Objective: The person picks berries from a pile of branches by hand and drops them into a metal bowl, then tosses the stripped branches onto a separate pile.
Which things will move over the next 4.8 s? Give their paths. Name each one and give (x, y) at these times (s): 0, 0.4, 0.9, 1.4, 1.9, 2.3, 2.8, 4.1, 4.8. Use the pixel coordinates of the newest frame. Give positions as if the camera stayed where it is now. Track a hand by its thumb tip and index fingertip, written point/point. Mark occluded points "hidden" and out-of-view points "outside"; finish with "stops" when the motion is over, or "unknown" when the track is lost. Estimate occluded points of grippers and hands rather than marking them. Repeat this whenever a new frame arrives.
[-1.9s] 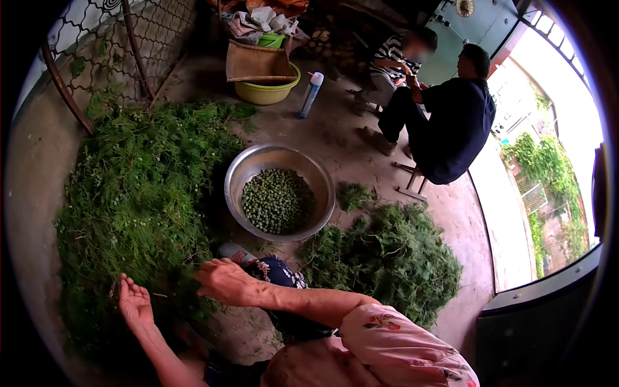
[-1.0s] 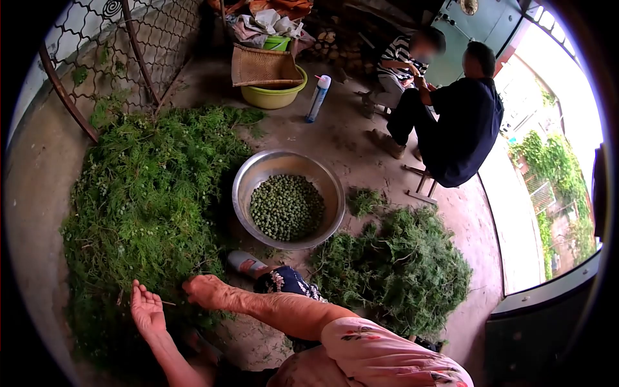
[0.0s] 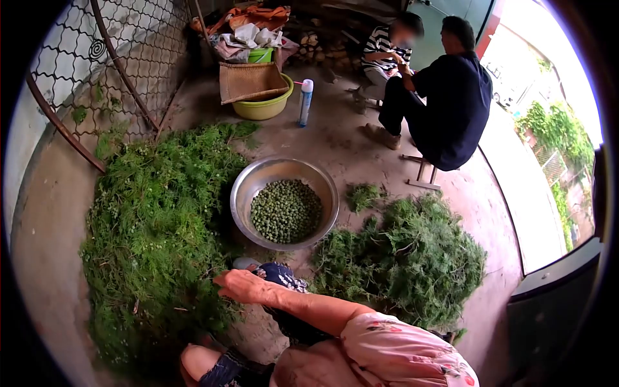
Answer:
small brown twig: hidden hidden hidden hidden hidden (123, 319) (123, 312) (130, 299) hidden
left hand: (185, 349)/(191, 350) (190, 340)/(196, 342) (188, 339)/(194, 341) (189, 341)/(194, 343) (128, 348)/(130, 345) (123, 313)/(126, 311) (119, 319)/(121, 315) (132, 296)/(134, 295) (142, 293)/(145, 295)
right hand: (225, 295)/(223, 285) (224, 298)/(221, 287) (222, 299)/(220, 287) (221, 301)/(219, 290) (221, 298)/(214, 288) (221, 297)/(218, 290) (195, 280)/(193, 278) (146, 301)/(142, 296) (137, 287)/(138, 286)

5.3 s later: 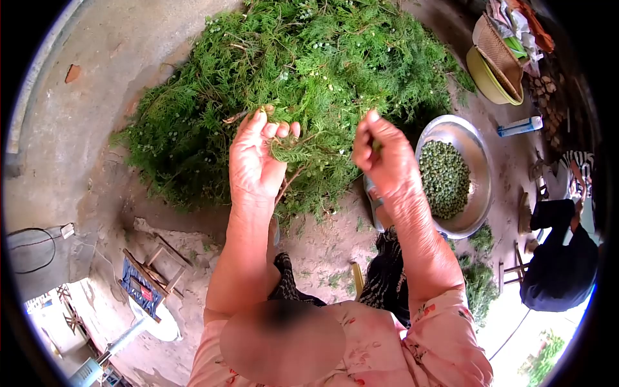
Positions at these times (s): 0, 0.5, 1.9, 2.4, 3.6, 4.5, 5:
leafy cypress branch with berries: (300, 155) (299, 163) (307, 119) (316, 124) (329, 129) (321, 131) (317, 127)
left hand: (262, 112)/(270, 111) (254, 120)/(266, 123) (295, 124)/(293, 115) (302, 146)/(290, 114) (314, 144)/(314, 125) (294, 128)/(295, 125) (288, 119)/(293, 131)
right hand: (368, 117)/(361, 132) (317, 148)/(317, 160) (303, 187)/(313, 185) (359, 128)/(358, 119) (419, 95)/(411, 97) (368, 115)/(361, 119) (364, 120)/(361, 120)

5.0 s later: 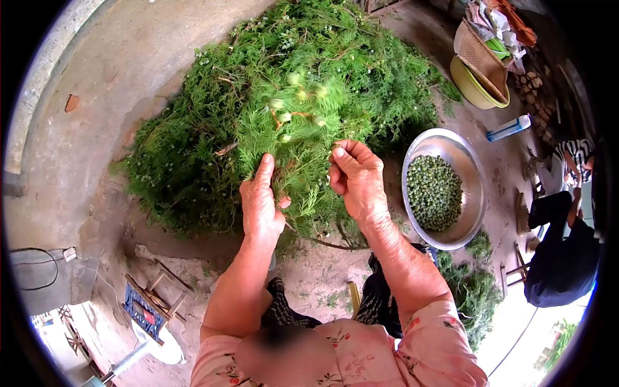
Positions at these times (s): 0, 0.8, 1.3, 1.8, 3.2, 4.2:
leafy cypress branch with berries: (295, 160) (296, 164) (321, 167) (306, 167) (303, 180) (307, 180)
left hand: (268, 154)/(274, 164) (276, 156)/(286, 166) (299, 169)/(306, 178) (289, 168)/(296, 180) (283, 168)/(294, 170) (289, 159)/(303, 164)
right hand: (337, 149)/(335, 149) (353, 138)/(353, 136) (347, 143)/(349, 140) (389, 127)/(382, 133) (473, 165)/(464, 162) (336, 205)/(333, 183)

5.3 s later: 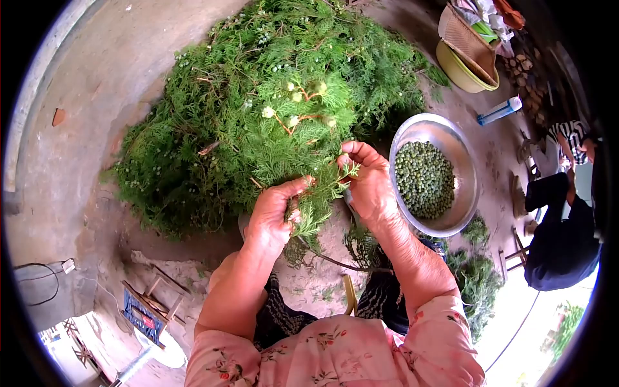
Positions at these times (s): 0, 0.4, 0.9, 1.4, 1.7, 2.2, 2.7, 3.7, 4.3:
leafy cypress branch with berries: (308, 169) (297, 168) (311, 168) (330, 186) (330, 185) (287, 187) (288, 193) (296, 209) (298, 204)
left hand: (303, 178)/(306, 182) (292, 176)/(295, 181) (313, 173)/(315, 176) (322, 198)/(327, 195) (323, 207)/(319, 189) (284, 169)/(283, 164) (284, 171)/(284, 168) (300, 187)/(298, 180) (304, 194)/(300, 191)
right hand: (342, 156)/(344, 148) (444, 146)/(442, 141) (372, 156)/(358, 153) (306, 180)/(307, 171) (300, 173)/(303, 170) (272, 208)/(288, 197) (312, 170)/(318, 144) (338, 129)/(339, 135) (319, 158)/(322, 147)

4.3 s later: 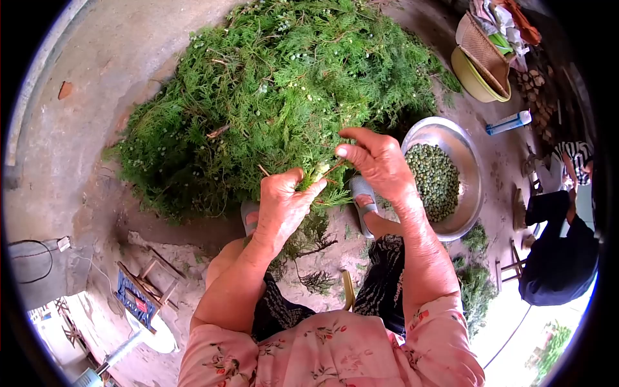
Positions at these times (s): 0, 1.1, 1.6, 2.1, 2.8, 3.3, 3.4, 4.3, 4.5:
leafy cypress branch with berries: (311, 193) (308, 189) (308, 193) (302, 188) (322, 193) (328, 200) (330, 202) (321, 209) (334, 208)
left hand: (319, 184)/(315, 181) (307, 161)/(305, 154) (304, 157)/(305, 153) (305, 161)/(299, 149) (325, 173)/(320, 165) (335, 177)/(332, 165) (339, 180)/(334, 168) (321, 174)/(311, 166) (333, 178)/(319, 172)
right hand: (340, 148)/(343, 137) (341, 149)/(331, 143) (324, 165)/(319, 154) (349, 142)/(338, 139) (344, 137)/(342, 129) (359, 136)/(345, 142) (361, 138)/(345, 146) (328, 174)/(330, 147) (334, 171)/(339, 146)

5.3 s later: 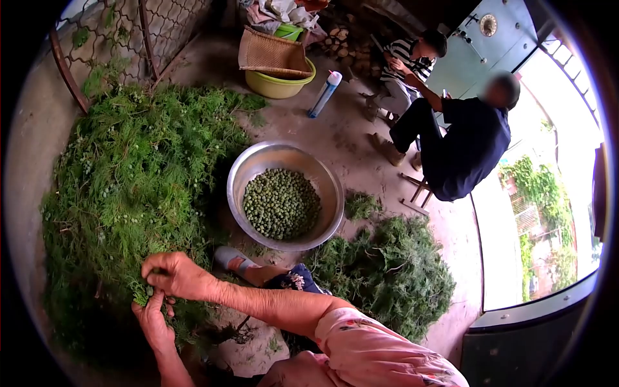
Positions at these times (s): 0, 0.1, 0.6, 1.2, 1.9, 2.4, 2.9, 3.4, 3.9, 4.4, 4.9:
leafy cypress branch with berries: (169, 305) (170, 305) (174, 303) (172, 291) (164, 287) (160, 315) outside outside outside outside outside
left hand: (156, 285)/(152, 284) (159, 286)/(156, 288) (167, 286)/(170, 291) (161, 277)/(160, 276) (152, 273)/(147, 273) (120, 300)/(115, 298) outside outside outside/(196, 372) outside/(188, 376) outside/(194, 379)
right hand: (151, 280)/(149, 276) (154, 291)/(151, 281) (165, 292)/(161, 280) (242, 187)/(239, 189) (307, 181)/(306, 182) (248, 286)/(242, 264) outside/(223, 366) outside/(230, 386) outside/(216, 384) outside/(216, 382) (263, 377)/(231, 370)

